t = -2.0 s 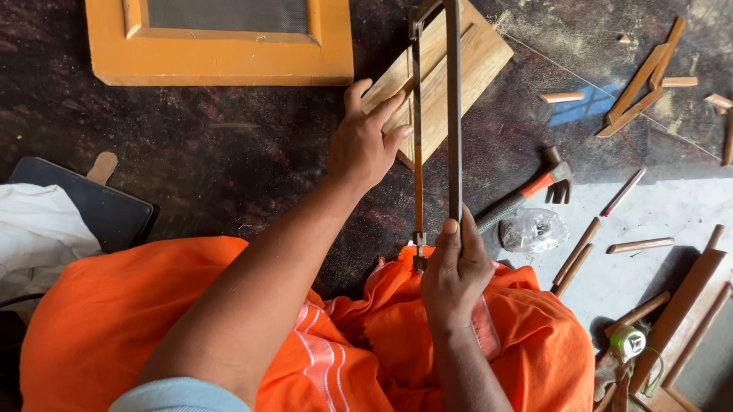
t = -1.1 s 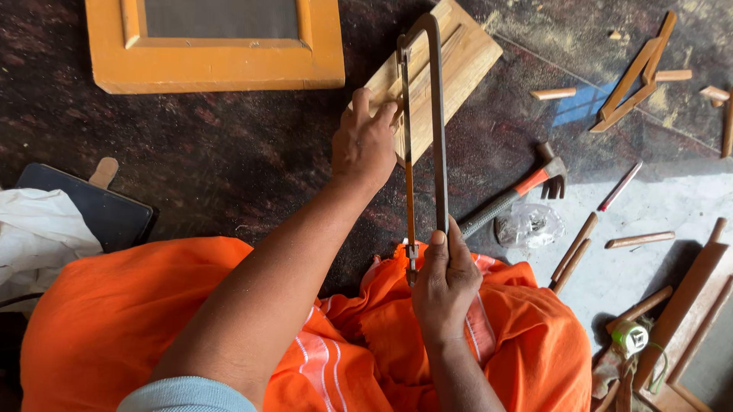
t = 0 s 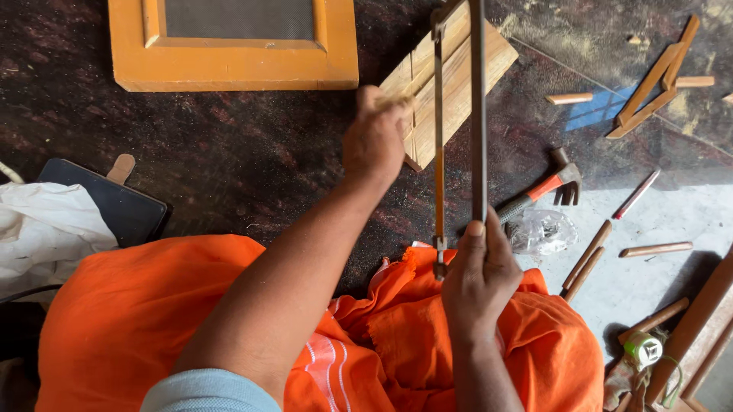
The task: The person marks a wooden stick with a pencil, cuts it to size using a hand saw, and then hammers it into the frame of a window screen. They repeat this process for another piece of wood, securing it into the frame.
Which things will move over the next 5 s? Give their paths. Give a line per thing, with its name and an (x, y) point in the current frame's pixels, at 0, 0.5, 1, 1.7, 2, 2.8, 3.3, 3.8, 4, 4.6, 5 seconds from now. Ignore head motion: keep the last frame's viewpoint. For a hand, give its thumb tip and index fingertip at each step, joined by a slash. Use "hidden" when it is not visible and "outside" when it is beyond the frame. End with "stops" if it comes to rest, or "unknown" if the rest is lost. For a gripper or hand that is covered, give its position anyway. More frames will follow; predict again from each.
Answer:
metal hacksaw with orange blade: (479, 143) (484, 145) (471, 146) (456, 137) (456, 138) stops
thin wooden beading stick: (395, 104) (398, 99) (405, 98) (404, 98) (405, 100) (407, 96) (407, 94) (408, 93) (406, 95) (407, 100) (409, 103)
left hand: (397, 116)/(402, 108) (390, 116)/(389, 109) (394, 113)/(397, 103) (393, 115)/(399, 98) (395, 110)/(398, 97) (390, 112)/(401, 97) (398, 112)/(399, 97) (398, 111)/(398, 97) (398, 113)/(397, 103) (402, 130)/(398, 94) (406, 133)/(402, 99)
right hand: (474, 223)/(477, 202) (482, 222)/(483, 199) (472, 223)/(473, 200) (456, 211)/(459, 192) (455, 211)/(458, 191) (450, 213)/(456, 192) (449, 212)/(455, 192) (449, 212)/(454, 192) (449, 209)/(453, 191) stops

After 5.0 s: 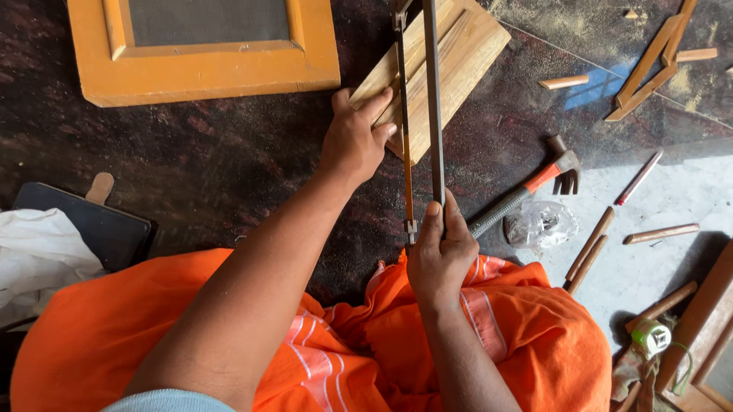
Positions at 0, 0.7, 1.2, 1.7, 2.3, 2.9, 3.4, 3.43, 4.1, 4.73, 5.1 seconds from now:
metal hacksaw with orange blade: (435, 128) (434, 122) (448, 119) (439, 124) (441, 125) (445, 118) (444, 136) (445, 134) (457, 136) (443, 85) (441, 89)
thin wooden beading stick: (393, 92) (394, 77) (403, 66) (393, 78) (394, 75) (399, 70) (370, 100) (370, 97) (390, 88) (398, 80) (400, 83)
left hand: (392, 124)/(385, 87) (390, 116)/(389, 86) (393, 115)/(394, 84) (391, 111)/(384, 77) (381, 103)/(390, 65) (375, 110)/(387, 69) (388, 117)/(395, 86) (388, 116)/(394, 85) (393, 105)/(387, 82) (384, 105)/(392, 79) (391, 105)/(392, 81)
right hand: (435, 199)/(439, 182) (434, 203)/(434, 188) (437, 212)/(440, 196) (439, 198)/(442, 180) (440, 202)/(444, 182) (445, 190)/(446, 168) (446, 222)/(450, 196) (446, 224)/(450, 199) (466, 218)/(463, 200) (443, 172)/(452, 150) (444, 173)/(452, 152)

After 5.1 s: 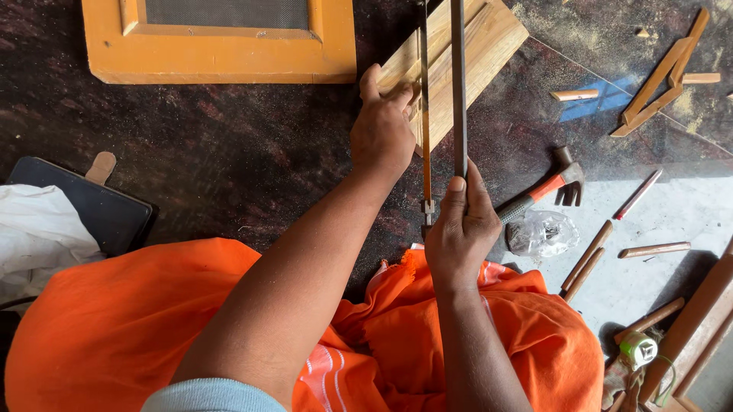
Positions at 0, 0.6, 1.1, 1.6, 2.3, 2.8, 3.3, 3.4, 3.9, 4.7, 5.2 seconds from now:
metal hacksaw with orange blade: (459, 97) (454, 123) (451, 105) (458, 130) (454, 141) (453, 117) (454, 122) (452, 84) (450, 156) (452, 66) (459, 62)
thin wooden beading stick: (412, 88) (410, 85) (407, 92) (413, 101) (407, 86) (410, 97) (413, 106) (410, 99) (408, 95) (411, 96) (420, 97)
left hand: (401, 109)/(404, 86) (399, 110)/(402, 82) (397, 106)/(404, 74) (397, 124)/(406, 95) (393, 120)/(399, 98) (394, 132)/(403, 103) (397, 138)/(409, 101) (405, 128)/(408, 105) (398, 128)/(403, 105) (399, 122)/(406, 97) (412, 120)/(396, 92)
right hand: (457, 180)/(464, 160) (458, 189)/(467, 165) (449, 165)/(456, 145) (451, 203)/(453, 189) (450, 230)/(458, 211) (446, 201)/(449, 184) (450, 175)/(457, 163) (452, 168)/(447, 160) (449, 243)/(455, 224) (446, 146)/(454, 130) (449, 148)/(455, 128)

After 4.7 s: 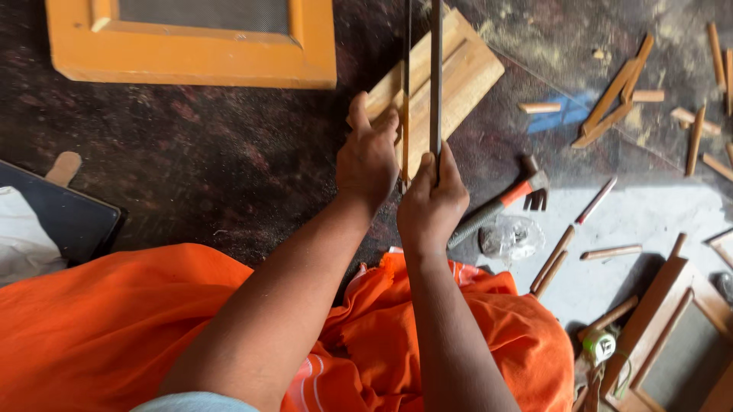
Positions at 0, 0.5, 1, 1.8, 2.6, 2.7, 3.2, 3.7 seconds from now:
metal hacksaw with orange blade: (436, 78) (443, 75) (654, 211) (614, 270) (593, 304) stops
thin wooden beading stick: (396, 105) (405, 106) (370, 122) (299, 141) (331, 222) (296, 204) (252, 166) (246, 157)
left hand: (385, 130)/(391, 106) (398, 129)/(381, 101) (363, 128)/(371, 101) (291, 167)/(288, 110) (315, 231)/(324, 190) (252, 171)/(261, 133) (199, 167)/(188, 143) (188, 152)/(190, 146)
right hand: (432, 155)/(439, 139) (435, 157)/(440, 138) (649, 291)/(639, 313) (590, 316)/(586, 315) (337, 225)/(331, 210) (324, 204)/(321, 191) (300, 164)/(298, 151) (280, 158)/(286, 150)

